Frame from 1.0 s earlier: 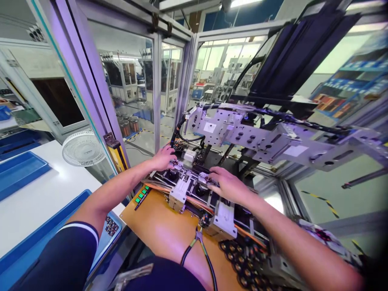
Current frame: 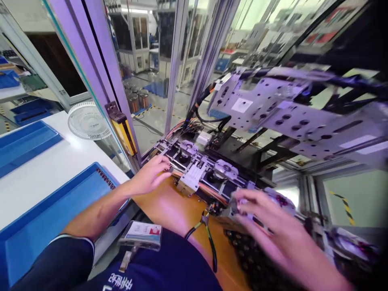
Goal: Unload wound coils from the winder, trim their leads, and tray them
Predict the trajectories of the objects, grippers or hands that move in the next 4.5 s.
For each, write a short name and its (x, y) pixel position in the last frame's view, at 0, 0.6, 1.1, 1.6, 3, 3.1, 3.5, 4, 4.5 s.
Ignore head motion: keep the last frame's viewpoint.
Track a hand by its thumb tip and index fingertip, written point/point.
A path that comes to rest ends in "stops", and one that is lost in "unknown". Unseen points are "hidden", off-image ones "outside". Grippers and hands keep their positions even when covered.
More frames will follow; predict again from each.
wound coil with red wire: (233, 206) (178, 210) stops
wound coil with red wire: (281, 200) (281, 200) (282, 199) (283, 198) (162, 208) (164, 209) stops
wound coil with red wire: (362, 246) (362, 246) (386, 263) hidden (172, 214) stops
bare black stator core: hidden hidden hidden hidden hidden hidden outside (212, 262) (205, 175)
left hand: (170, 176)/(171, 176) (173, 213)/(175, 213) (303, 215)/(305, 208) (297, 217)/(299, 210) (169, 221)/(171, 211) (171, 221)/(174, 210) (184, 231)/(189, 223) (215, 276)/(222, 259) (180, 235)/(183, 208)
right hand: (235, 216)/(228, 212) (224, 243)/(216, 233) (383, 267)/(382, 255) (386, 251)/outside (221, 276)/(221, 273) outside/(242, 286) outside (218, 274)/(213, 267) (207, 177)/(204, 178)

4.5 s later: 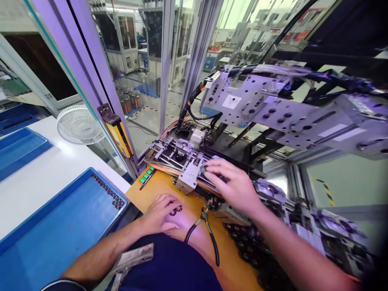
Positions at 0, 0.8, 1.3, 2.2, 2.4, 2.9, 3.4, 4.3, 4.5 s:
bare black stator core: (203, 171) (186, 146) stops
bare black stator core: hidden hidden hidden hidden (252, 262) (220, 253) (231, 174) (224, 162) (223, 162)
left hand: (182, 232)/(183, 206) (172, 217)/(171, 196) (170, 211)/(168, 196) (193, 162)/(192, 146) (197, 196)/(201, 176) (224, 269)/(230, 247) (171, 204)/(170, 194) (164, 201)/(163, 192) (164, 201)/(164, 192)
right hand: (205, 173)/(202, 174) (187, 145)/(184, 147) (196, 150)/(186, 148) (252, 274)/(250, 263) (248, 262)/(244, 258) (225, 265)/(223, 261) (233, 179)/(226, 180) (231, 167)/(222, 166) (235, 173)/(220, 166)

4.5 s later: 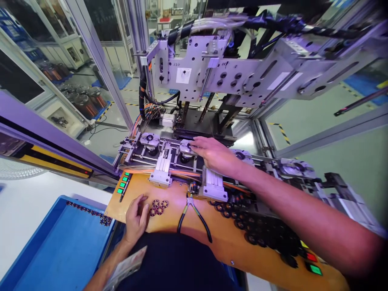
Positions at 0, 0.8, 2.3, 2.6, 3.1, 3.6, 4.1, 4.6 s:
bare black stator core: hidden hidden (258, 152) (247, 153) (244, 154) (243, 155) (248, 158) (248, 158)
left hand: (147, 205)/(144, 195) (196, 163)/(195, 148) (149, 210)/(145, 198) (141, 207)/(136, 196) (143, 206)/(138, 196) (142, 207)/(138, 196) (140, 213)/(135, 201) (199, 240)/(202, 229)
right hand: (203, 153)/(189, 150) (274, 268)/(267, 253) (259, 157)/(250, 157) (250, 156)/(242, 158) (249, 157)/(238, 157) (260, 169)/(239, 160) (313, 240)/(315, 224) (267, 259)/(261, 254)

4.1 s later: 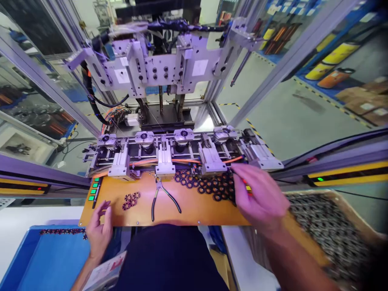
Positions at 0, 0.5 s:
left hand: (111, 210)/(106, 202) (153, 209)/(156, 200)
right hand: (226, 179)/(222, 166) (213, 207)/(209, 206)

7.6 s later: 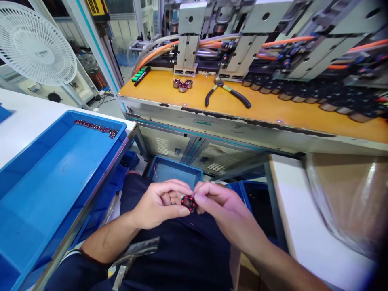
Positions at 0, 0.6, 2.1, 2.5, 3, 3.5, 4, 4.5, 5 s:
wound coil with red wire: (189, 204) (189, 213) (191, 222) (188, 222) (189, 225) (191, 226) (192, 215) (190, 205) (194, 202)
left hand: (190, 216)/(194, 196) (191, 227)/(195, 205) (190, 242)/(196, 210) (190, 258)/(196, 212) (186, 248)/(196, 219) (187, 245)/(198, 218) (196, 253)/(199, 209) (195, 232)/(196, 193) (194, 227)/(194, 200)
right hand: (195, 192)/(201, 206) (211, 205)/(214, 216) (197, 218)/(204, 231) (195, 223)/(202, 238) (215, 233)/(206, 224) (203, 231)/(199, 233) (202, 214)/(199, 218) (202, 207)/(199, 209) (208, 207)/(203, 209)

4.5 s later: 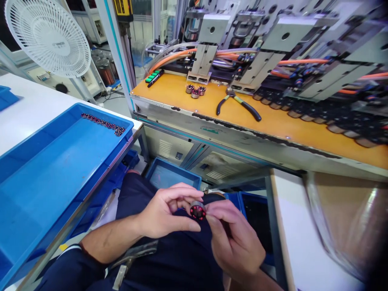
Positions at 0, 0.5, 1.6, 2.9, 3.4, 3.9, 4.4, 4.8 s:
wound coil with red wire: (198, 211) (202, 208) (208, 211) (206, 213) (210, 210) (213, 224) (211, 211) (208, 205)
left hand: (203, 238)/(205, 199) (203, 234)/(203, 206) (213, 228)/(212, 203) (200, 222)/(205, 224) (210, 224)/(210, 207) (211, 219)/(215, 222) (215, 228)/(206, 207) (209, 223)/(207, 205)
right hand: (208, 213)/(206, 216) (215, 215)/(211, 216) (215, 208)/(210, 216) (216, 210)/(213, 212) (226, 218)/(222, 219) (229, 226)/(226, 227) (229, 216)/(228, 221) (211, 214)/(213, 224)

